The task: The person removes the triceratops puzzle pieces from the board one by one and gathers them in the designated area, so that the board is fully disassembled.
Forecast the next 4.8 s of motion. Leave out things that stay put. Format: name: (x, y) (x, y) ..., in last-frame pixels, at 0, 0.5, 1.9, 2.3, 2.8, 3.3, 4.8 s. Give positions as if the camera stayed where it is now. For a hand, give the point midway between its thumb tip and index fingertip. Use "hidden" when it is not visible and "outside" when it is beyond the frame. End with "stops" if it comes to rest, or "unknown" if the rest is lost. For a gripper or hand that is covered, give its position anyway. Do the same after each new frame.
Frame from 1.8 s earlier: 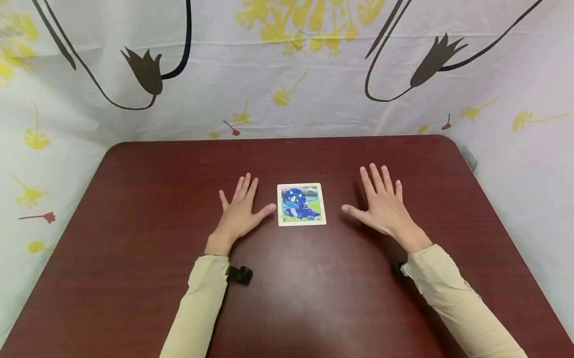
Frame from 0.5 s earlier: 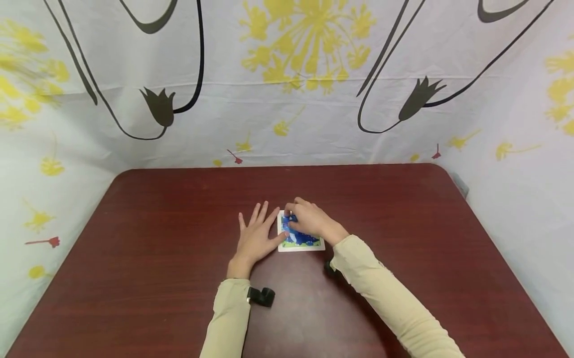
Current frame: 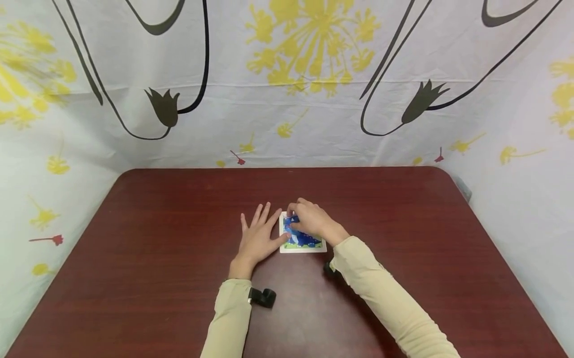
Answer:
blue and pink corner puzzle piece: (289, 221) (289, 219) (288, 220) (287, 220) (288, 219) (288, 217) (328, 215)
right hand: (294, 222) (294, 221) (290, 222) (289, 222) (291, 221) (290, 220) (335, 216)

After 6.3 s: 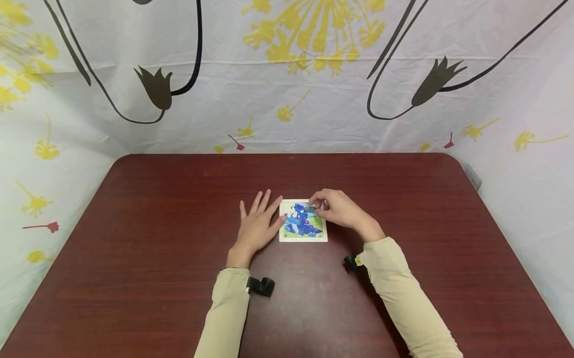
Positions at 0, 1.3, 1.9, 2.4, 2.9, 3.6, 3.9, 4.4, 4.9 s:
dark blue edge puzzle piece: (301, 208) (301, 208) (301, 207) (301, 208) (303, 208) (298, 209) (296, 210) (294, 210) (331, 199)
right hand: (318, 209) (302, 211) (302, 211) (302, 211) (302, 211) (303, 207) (304, 210) (302, 213) (341, 201)

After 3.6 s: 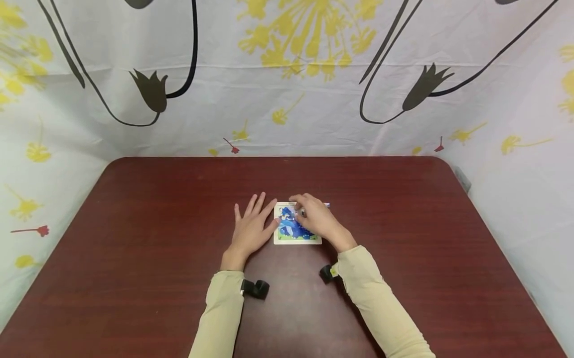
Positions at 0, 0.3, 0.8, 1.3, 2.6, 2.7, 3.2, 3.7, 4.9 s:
dark blue edge puzzle piece: (292, 211) (290, 212) (288, 212) (325, 201) (341, 207) stops
right hand: (297, 209) (298, 212) (296, 215) (335, 203) (351, 208) (351, 209) (351, 207) (331, 209) (310, 215)

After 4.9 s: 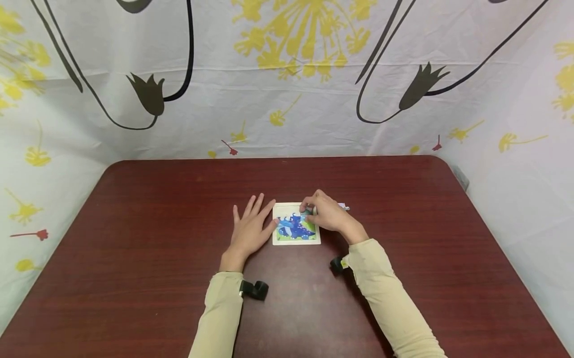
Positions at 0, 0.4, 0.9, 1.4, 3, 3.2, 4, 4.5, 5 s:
green and white corner puzzle piece: (308, 211) (309, 209) (306, 210) (306, 209) (335, 198) (344, 201) (355, 206) stops
right hand: (308, 215) (308, 215) (309, 211) (311, 211) (342, 199) (352, 202) (363, 206) stops

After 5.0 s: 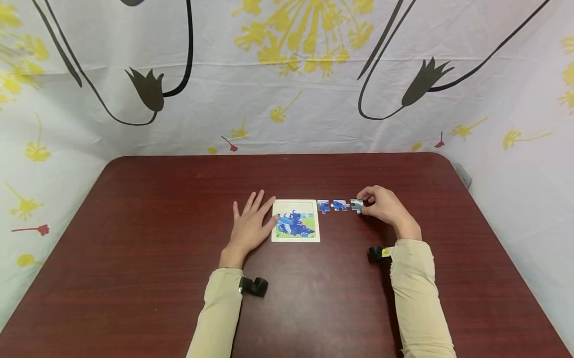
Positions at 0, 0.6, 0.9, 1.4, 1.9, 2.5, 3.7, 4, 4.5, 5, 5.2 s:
light blue edge puzzle piece: (283, 221) (283, 221) (283, 221) (283, 221) (284, 221) (284, 220) (285, 220) (284, 220) (283, 219) (305, 206) (315, 203)
right hand: (365, 204) (350, 203) (314, 214) (290, 219) (291, 220) (291, 220) (291, 220) (290, 221) (289, 220) (310, 207) (322, 205)

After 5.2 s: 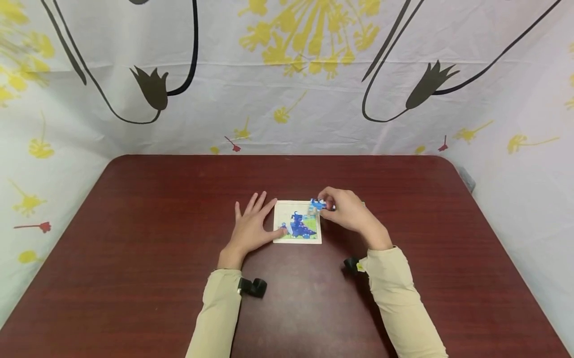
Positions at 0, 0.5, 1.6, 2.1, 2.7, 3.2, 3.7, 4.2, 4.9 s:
light blue edge puzzle piece: (317, 205) (326, 212) (329, 221) (329, 222) (329, 224) (328, 224) (327, 225) (327, 225) hidden
right hand: (324, 207) (335, 213) (338, 221) (339, 222) (338, 223) (338, 218) (339, 213) (322, 213) (305, 220)

